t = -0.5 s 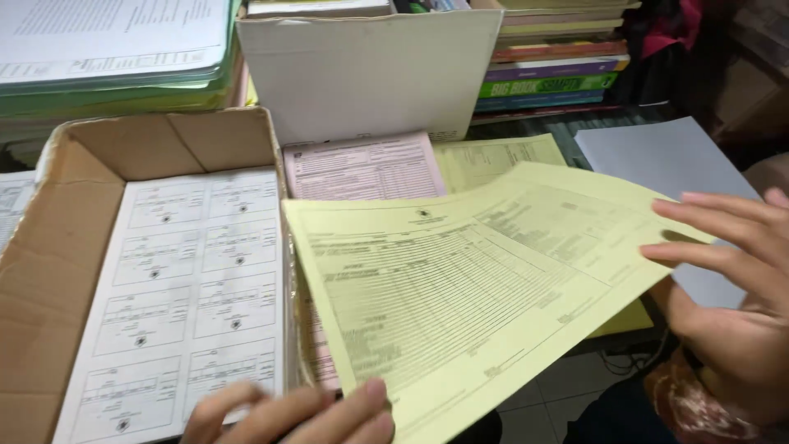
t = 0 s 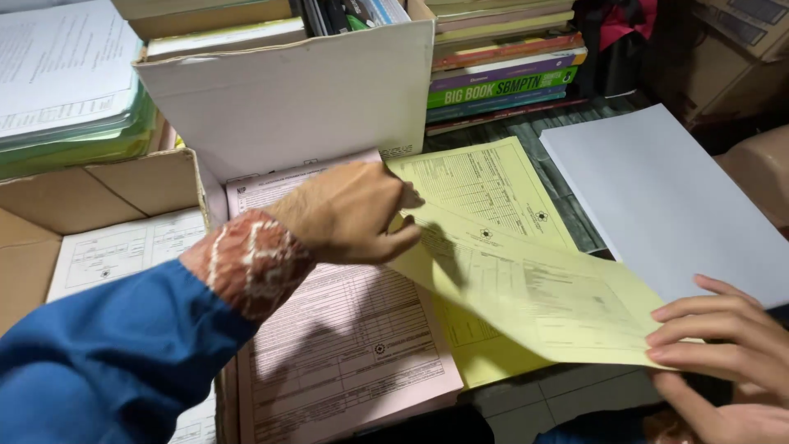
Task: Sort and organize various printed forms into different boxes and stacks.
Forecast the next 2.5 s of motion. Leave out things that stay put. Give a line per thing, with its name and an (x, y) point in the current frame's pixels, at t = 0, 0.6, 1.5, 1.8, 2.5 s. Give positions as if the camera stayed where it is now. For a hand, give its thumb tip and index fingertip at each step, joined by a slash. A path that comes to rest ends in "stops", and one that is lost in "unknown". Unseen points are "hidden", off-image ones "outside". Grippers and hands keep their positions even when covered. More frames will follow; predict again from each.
yellow printed form: (530, 290) (465, 267) (491, 251) (491, 255) (491, 263)
left hand: (425, 224)/(382, 237) (375, 200)/(371, 186) (421, 158)/(458, 137) (473, 147)/(486, 131) (524, 161)/(520, 138)
right hand: (652, 359)/(659, 357) (557, 365)/(557, 357) (611, 280)/(599, 256) (589, 277)/(579, 256) (589, 270)/(585, 247)

